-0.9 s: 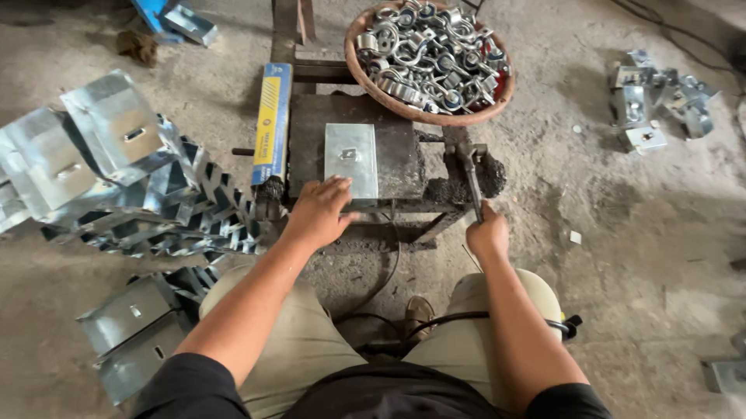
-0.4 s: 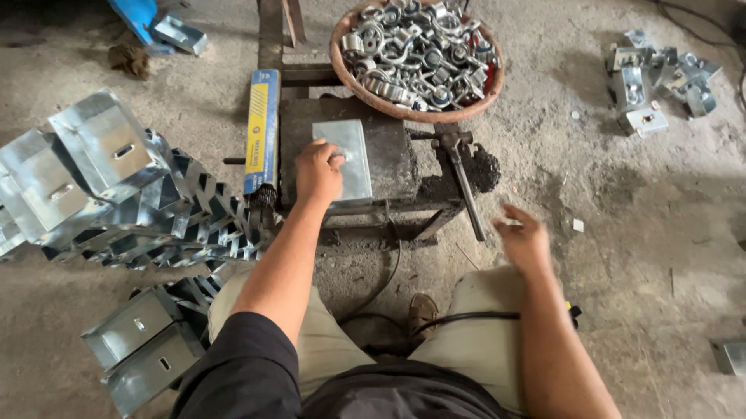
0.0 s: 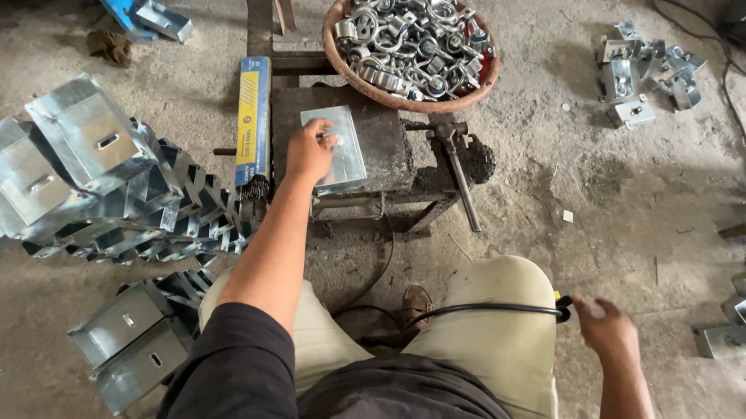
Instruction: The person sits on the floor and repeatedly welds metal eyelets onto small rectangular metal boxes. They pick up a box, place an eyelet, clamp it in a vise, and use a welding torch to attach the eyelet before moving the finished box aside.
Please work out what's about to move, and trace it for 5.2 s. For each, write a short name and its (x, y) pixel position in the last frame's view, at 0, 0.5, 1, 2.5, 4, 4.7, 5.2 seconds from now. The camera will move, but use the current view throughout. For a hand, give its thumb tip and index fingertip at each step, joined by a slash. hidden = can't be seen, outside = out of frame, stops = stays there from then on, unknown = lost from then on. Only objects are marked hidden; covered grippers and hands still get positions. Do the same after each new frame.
welding electrode holder with rod: (564, 308) (633, 270) (475, 215) (451, 211) stops
left hand: (335, 137)/(331, 128) (319, 138)/(319, 128) (320, 135)/(321, 128) (324, 126)/(325, 123) (324, 127)/(326, 124) (318, 130)/(315, 122) (322, 129)/(323, 122)
right hand: (573, 299)/(596, 299) (628, 270)/(639, 257) (457, 221)/(481, 203) (425, 233)/(450, 207) (431, 230)/(454, 206) stops

